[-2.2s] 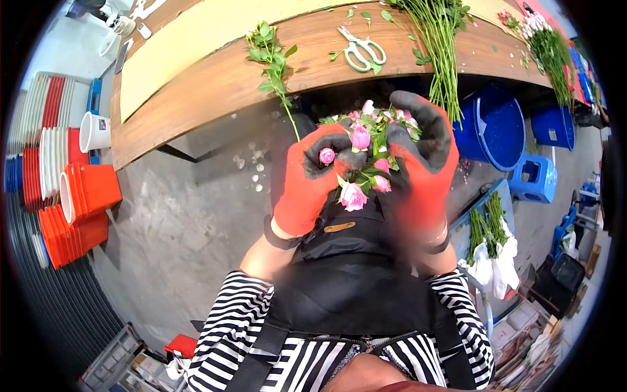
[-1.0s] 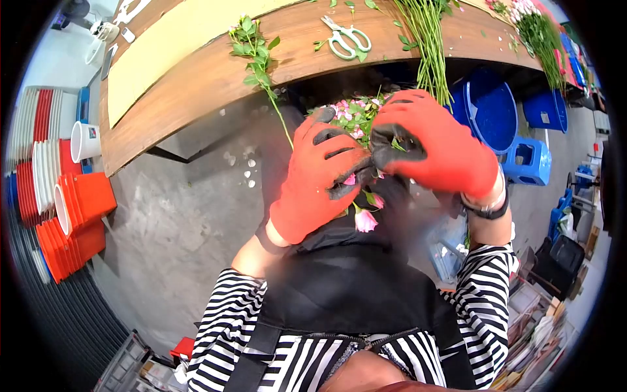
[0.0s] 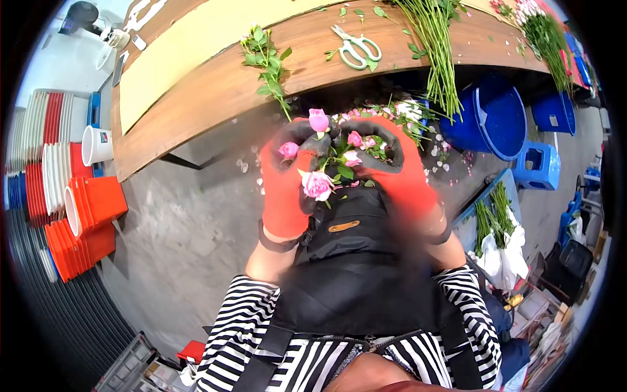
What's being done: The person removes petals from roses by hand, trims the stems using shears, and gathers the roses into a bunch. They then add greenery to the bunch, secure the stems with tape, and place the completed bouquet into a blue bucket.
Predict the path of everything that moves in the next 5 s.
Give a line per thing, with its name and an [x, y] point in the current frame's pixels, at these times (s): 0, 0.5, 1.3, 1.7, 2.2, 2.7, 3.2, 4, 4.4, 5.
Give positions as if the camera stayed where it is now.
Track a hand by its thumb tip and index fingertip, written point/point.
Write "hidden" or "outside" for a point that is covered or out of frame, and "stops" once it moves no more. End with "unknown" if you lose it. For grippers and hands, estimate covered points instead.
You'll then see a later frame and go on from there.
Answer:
pink spray rose stem: [328, 157] [352, 183] [380, 191] [382, 189] [360, 182] [378, 189] [364, 147] [349, 159] [362, 142] [366, 143]
left hand: [321, 142]/[325, 130] [339, 150]/[353, 131] [354, 162]/[358, 145] [358, 161]/[354, 141] [353, 155]/[356, 137] [367, 169]/[370, 151] [339, 141]/[343, 123] [337, 140]/[340, 112] [347, 155]/[343, 107] [365, 152]/[360, 129]
right hand: [353, 165]/[353, 125] [369, 169]/[356, 130] [367, 166]/[385, 136] [373, 162]/[384, 137] [395, 141]/[403, 106] [382, 164]/[381, 131] [396, 138]/[410, 102] [363, 154]/[361, 116] [371, 131]/[372, 98] [369, 155]/[392, 100]

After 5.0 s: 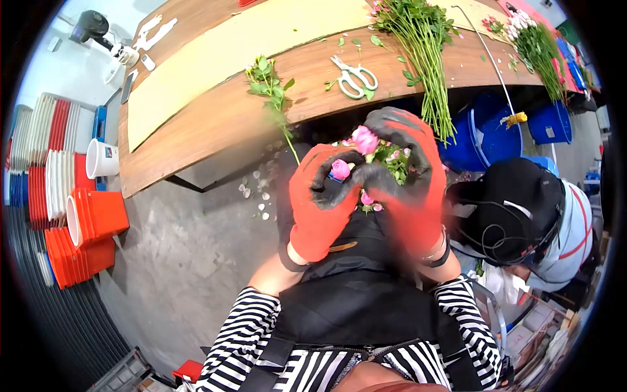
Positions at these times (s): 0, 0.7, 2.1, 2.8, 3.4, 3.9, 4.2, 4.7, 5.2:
pink spray rose stem: [359, 169] [355, 179] [351, 173] [351, 170] [334, 184] [333, 151] [325, 136] [313, 160] [302, 159]
left hand: [358, 177]/[354, 156] [359, 184]/[354, 153] [352, 175]/[344, 158] [351, 177]/[345, 156] [331, 182]/[331, 162] [254, 153]/[259, 114] [321, 153]/[306, 113] [291, 141]/[311, 138] [270, 128]/[305, 128]
right hand: [360, 179]/[379, 130] [375, 175]/[375, 143] [362, 169]/[368, 144] [360, 171]/[368, 137] [388, 172]/[387, 129] [360, 192]/[358, 165] [360, 171]/[358, 147] [337, 172]/[334, 140] [338, 183]/[339, 138]

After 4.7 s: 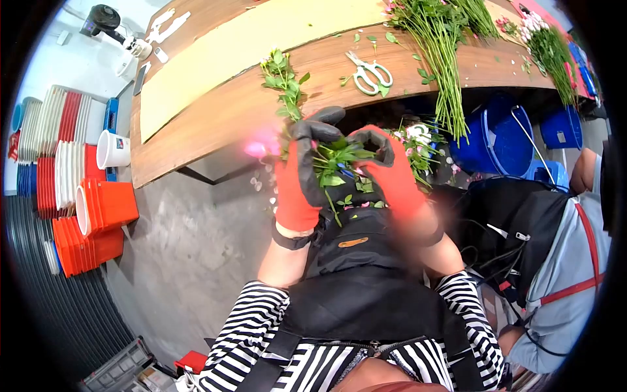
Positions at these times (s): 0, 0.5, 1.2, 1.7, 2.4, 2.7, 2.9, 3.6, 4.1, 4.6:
pink spray rose stem: [328, 154] [317, 152] [306, 141] [325, 143] [411, 90] [445, 46] hidden hidden hidden hidden
pink spray rose stem: [289, 94] [289, 94] [289, 94] [289, 94] [314, 91] [299, 103] [300, 98] [338, 56] [332, 122] [271, 122]
left hand: [307, 133]/[327, 131] [286, 120]/[321, 121] [269, 99]/[303, 91] [293, 109]/[328, 94] [293, 100]/[292, 84] [303, 142]/[296, 134] [315, 142]/[322, 140] [333, 129]/[324, 103] [309, 132]/[302, 116] [244, 114]/[246, 106]
right hand: [351, 167]/[349, 134] [352, 177]/[354, 133] [384, 190]/[385, 155] [364, 174]/[367, 149] [432, 141]/[432, 122] [463, 80]/[466, 78] [459, 79]/[471, 75] [368, 126]/[376, 100] [350, 177]/[370, 98] [370, 177]/[367, 148]

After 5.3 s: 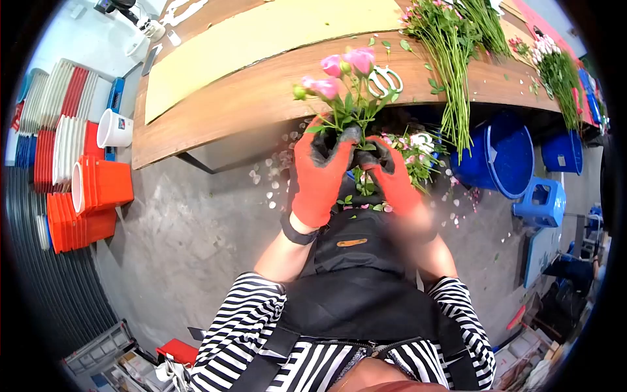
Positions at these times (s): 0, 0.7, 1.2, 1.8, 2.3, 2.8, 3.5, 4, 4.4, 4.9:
pink spray rose stem: [351, 116] [319, 115] [300, 140] [305, 114] [323, 118] [326, 117] [319, 127] [331, 119] [346, 108] [351, 111]
pale green shears: [383, 80] [377, 76] [382, 90] [384, 197] [388, 184] [388, 176] [390, 158] [393, 147] [385, 187] [376, 178]
left hand: [349, 139]/[330, 113] [317, 137]/[300, 124] [298, 156]/[301, 133] [310, 135]/[288, 125] [328, 145]/[307, 125] [329, 143]/[307, 123] [306, 139]/[322, 123] [323, 134]/[336, 119] [345, 141]/[326, 125] [356, 148]/[340, 126]
right hand: [361, 166]/[358, 144] [386, 88]/[392, 73] [386, 98]/[384, 102] [390, 201]/[355, 205] [394, 197]/[367, 200] [387, 206]/[367, 194] [391, 189]/[405, 141] [397, 179]/[411, 142] [389, 215]/[375, 184] [385, 201]/[372, 180]

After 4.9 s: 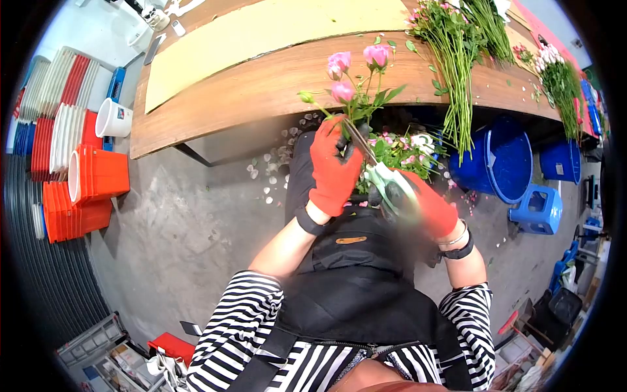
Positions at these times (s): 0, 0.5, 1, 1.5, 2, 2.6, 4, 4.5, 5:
pink spray rose stem: [359, 106] [333, 103] [330, 101] [334, 95] [363, 111] [346, 115] hidden [380, 189] [381, 194]
pale green shears: [380, 174] [402, 108] [396, 93] [391, 73] [400, 76] stops
left hand: [361, 143]/[346, 120] [339, 132]/[339, 114] [331, 124]/[319, 110] [338, 122]/[324, 108] [362, 140]/[355, 121] [353, 134]/[344, 114] [368, 168]/[370, 150] [373, 161]/[379, 143] [378, 173]/[385, 150]
right hand: [388, 198]/[375, 176] [404, 120]/[413, 108] [397, 114]/[411, 97] [402, 71]/[408, 62] [381, 128]/[370, 117] [409, 140]/[407, 106] [389, 173]/[408, 144] [415, 150]/[421, 125] [405, 160]/[397, 143]

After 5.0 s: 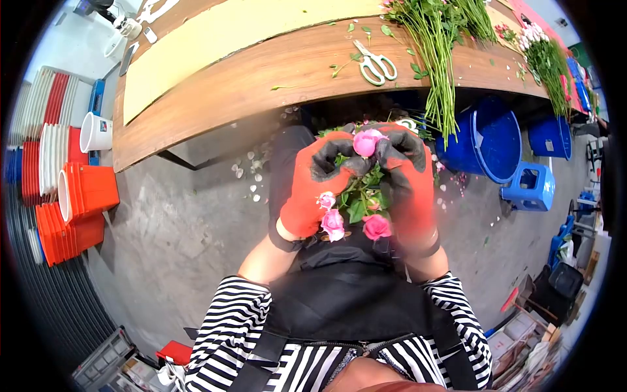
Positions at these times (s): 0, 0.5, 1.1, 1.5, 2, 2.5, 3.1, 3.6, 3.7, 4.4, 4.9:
pink spray rose stem: [358, 191] [367, 199] [360, 193] [355, 189] [353, 191] [340, 168] [367, 167] [362, 193] [351, 207] [409, 162] [373, 113]
left hand: [353, 169]/[358, 143] [358, 173]/[364, 151] [345, 165]/[343, 147] [352, 164]/[348, 147] [349, 157]/[355, 150] [334, 131]/[341, 124] [366, 154]/[372, 127] [371, 151]/[387, 135] [368, 150]/[385, 136] [316, 129]/[326, 106] [374, 147]/[366, 114]
right hand: [379, 154]/[370, 135] [395, 174]/[387, 129] [386, 160]/[388, 126] [380, 156]/[377, 131] [373, 162]/[368, 134] [387, 163]/[400, 119] [384, 140]/[373, 98] [400, 141]/[375, 116] [401, 139]/[380, 108] [398, 174]/[387, 144] [345, 148]/[355, 118]

